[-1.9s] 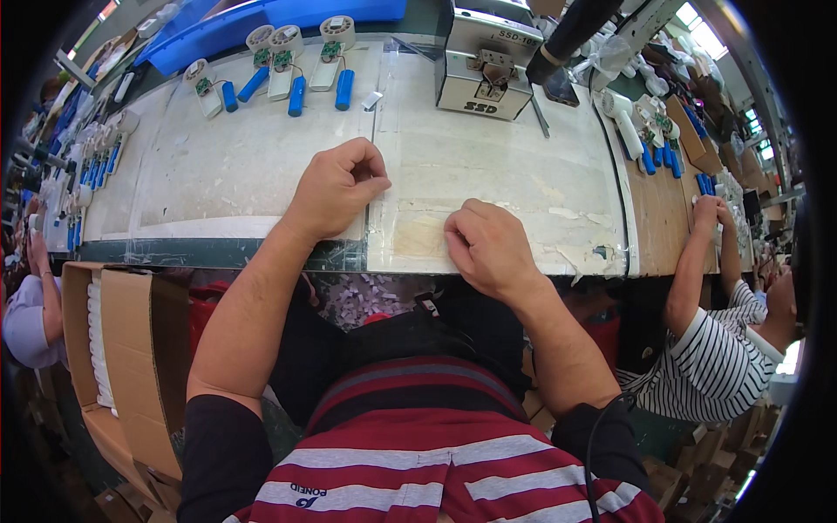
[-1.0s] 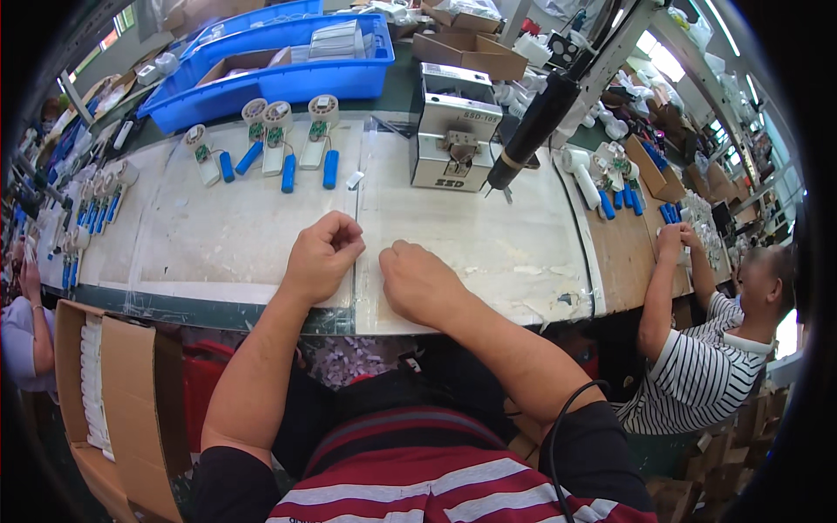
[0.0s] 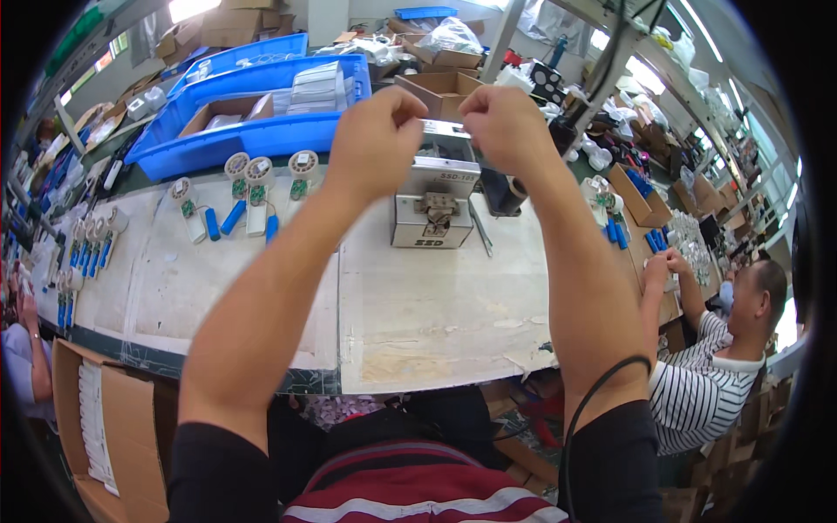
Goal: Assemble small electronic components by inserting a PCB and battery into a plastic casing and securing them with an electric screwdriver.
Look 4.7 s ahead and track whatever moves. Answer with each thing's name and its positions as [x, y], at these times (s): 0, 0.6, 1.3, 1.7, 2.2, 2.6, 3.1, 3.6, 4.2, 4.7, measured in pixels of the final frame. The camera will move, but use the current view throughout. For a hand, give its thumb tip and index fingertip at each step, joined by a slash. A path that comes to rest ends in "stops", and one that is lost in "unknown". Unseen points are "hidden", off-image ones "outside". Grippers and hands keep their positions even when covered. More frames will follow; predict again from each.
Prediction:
white fan casing with PCB and blue battery: [562, 219] [566, 216] [491, 307] [403, 341] [380, 347] [380, 350] [379, 346] stops
right hand: [465, 125]/[460, 122] [572, 227]/[581, 227] [510, 330]/[517, 325] [437, 349]/[445, 324] [398, 347]/[390, 325] [400, 355]/[390, 338] [395, 351]/[387, 333] [395, 348]/[382, 333] [397, 347]/[397, 330] [395, 347]/[395, 331]

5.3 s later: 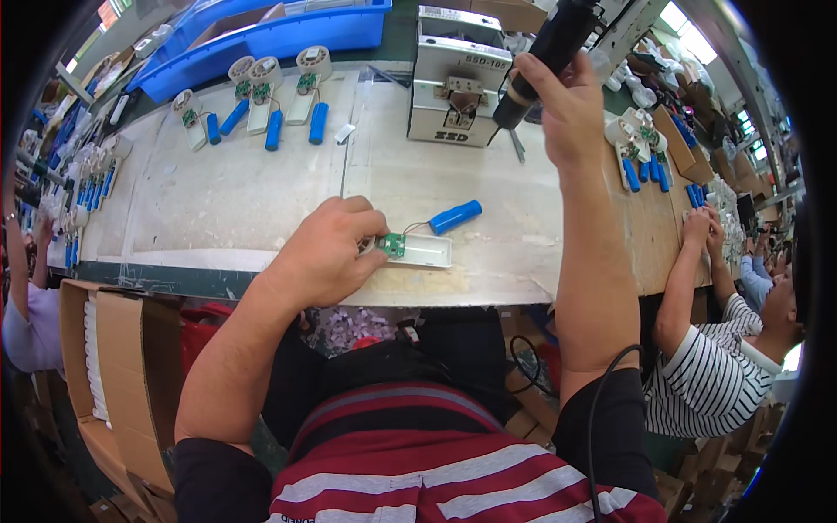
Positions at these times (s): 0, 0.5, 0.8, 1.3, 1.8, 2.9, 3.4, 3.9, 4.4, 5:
black electric screwdriver: [549, 55] [528, 22] [519, 25] [510, 26] [501, 24] [483, 138] [473, 136] [462, 136] [547, 25] [526, 29]
right hand: [520, 58]/[546, 40] [490, 9]/outside [481, 12]/outside [474, 16]/outside [467, 18]/outside [417, 158]/[438, 90] [411, 158]/[431, 95] [403, 163]/[420, 96] [504, 16]/outside [490, 21]/[506, 4]

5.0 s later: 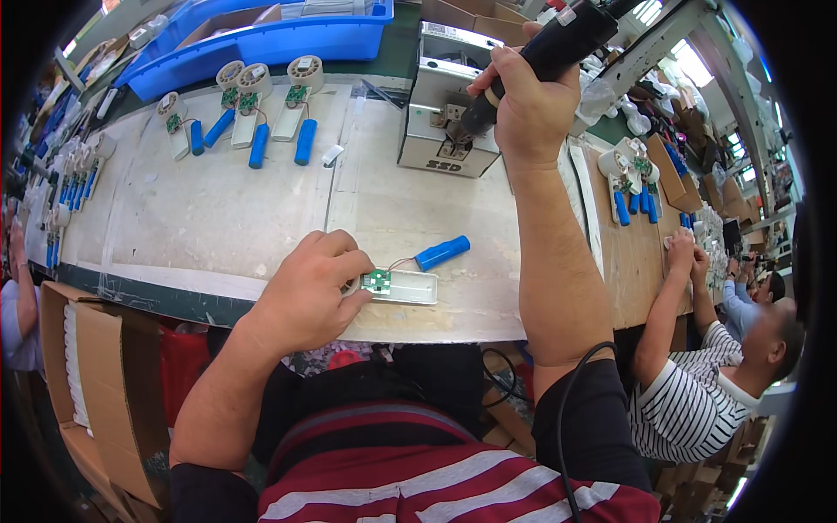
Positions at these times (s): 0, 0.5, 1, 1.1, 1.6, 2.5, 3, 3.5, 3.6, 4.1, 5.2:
black electric screwdriver: [539, 63] [521, 70] [524, 58] [532, 61] [286, 396] [238, 449] [379, 403] [533, 458] [583, 438] [620, 426] [585, 108]
white fan casing with PCB and blue battery: [378, 282] [378, 282] [377, 281] [380, 281] [380, 276] [372, 280] [375, 277] [400, 288] [400, 288] [400, 288] [347, 192]
left hand: [362, 295]/[364, 274] [363, 295]/[364, 274] [362, 295]/[364, 273] [363, 294]/[365, 273] [360, 293]/[365, 264] [363, 291]/[370, 262] [367, 289]/[372, 250] [388, 279]/[386, 273] [389, 280]/[387, 275] [401, 291]/[397, 282] [336, 180]/[340, 177]
right hand: [500, 50]/[518, 30] [474, 65]/[499, 31] [483, 54]/[505, 27] [487, 57]/[507, 31] [420, 225]/[446, 131] [369, 261]/[391, 183] [455, 200]/[479, 109] [513, 227]/[539, 112] [537, 235]/[564, 115] [573, 247]/[595, 125] [496, 148]/[521, 111]

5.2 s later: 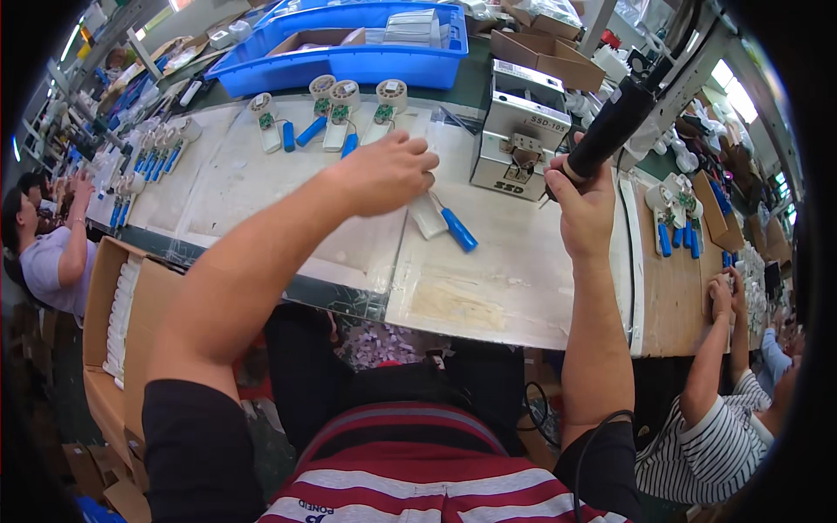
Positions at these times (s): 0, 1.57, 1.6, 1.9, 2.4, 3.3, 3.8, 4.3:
black electric screwdriver: [608, 131] [589, 144] [589, 144] [589, 144] [589, 144] [589, 144] [601, 146] [549, 233]
white fan casing with PCB and blue battery: [420, 203] [406, 123] stops
white fan casing with PCB and blue battery: [660, 213] [465, 289] stops
left hand: [411, 190]/[414, 189] [446, 288]/[464, 261] [445, 288]/[462, 263] [452, 282]/[460, 269] [443, 286]/[456, 264] [452, 290]/[457, 275] stops
right hand: [548, 172]/[571, 141] [480, 294]/[487, 258] [478, 292]/[485, 258] [477, 292]/[474, 269] [473, 295]/[471, 274] [476, 289]/[488, 273] [575, 119]/[590, 103] [523, 209]/[543, 158]

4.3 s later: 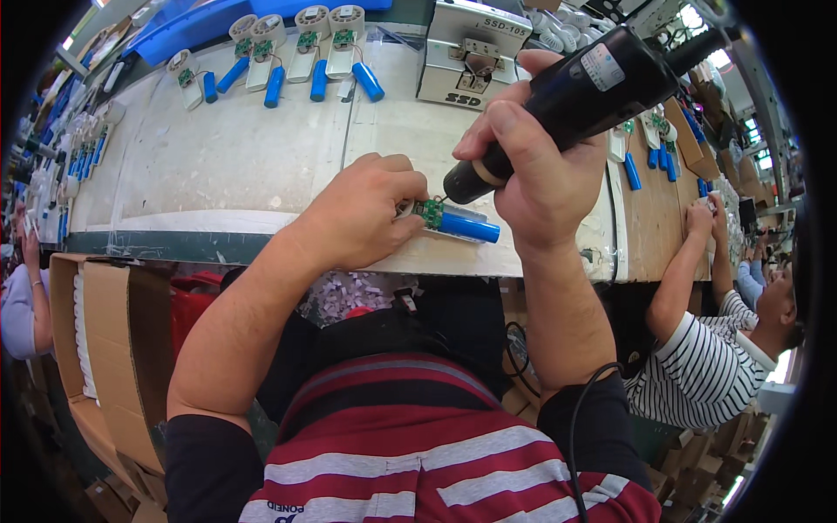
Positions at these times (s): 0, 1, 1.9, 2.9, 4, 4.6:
black electric screwdriver: [556, 115] [533, 112] [580, 0] outside [522, 114] [519, 111]
left hand: [415, 223]/[417, 202] [414, 225]/[417, 204] [414, 227]/[421, 192] [413, 229]/[415, 182] [415, 231]/[408, 171] [414, 230]/[409, 171]
right hand: [497, 107]/[515, 51] [481, 118]/[498, 62] outside outside [473, 135]/[487, 59] [473, 133]/[488, 60]

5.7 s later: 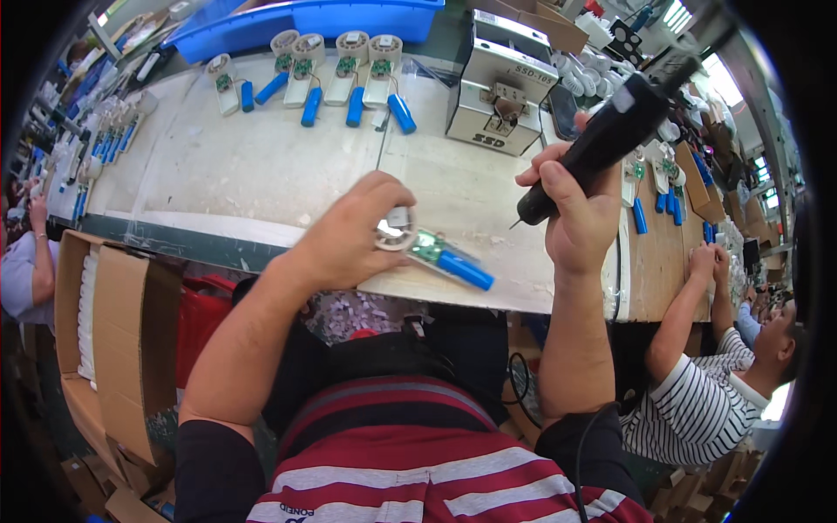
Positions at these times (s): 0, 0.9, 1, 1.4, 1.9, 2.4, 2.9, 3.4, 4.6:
black electric screwdriver: [595, 146] [596, 108] stops
white fan casing with PCB and blue battery: [425, 246] [210, 147] stops
white fan casing with PCB and blue battery: [632, 175] [627, 174] [622, 184] [483, 251] [435, 249] [445, 249] [442, 249] [433, 249] [434, 251]
left hand: [398, 258]/[408, 201] [196, 150]/[218, 123] [220, 172]/[243, 149] [450, 250]/[483, 203] [418, 259]/[430, 233] [418, 259]/[432, 236] [429, 247]/[433, 234] [424, 262]/[430, 233] [426, 258]/[424, 240]
right hand: [548, 167]/[574, 119] [615, 187]/[620, 195] [616, 200]/[619, 209] [503, 276]/[519, 272] [442, 261]/[451, 246] [459, 258]/[458, 233] [453, 265]/[452, 243] [442, 265]/[442, 245] [441, 267]/[449, 251]

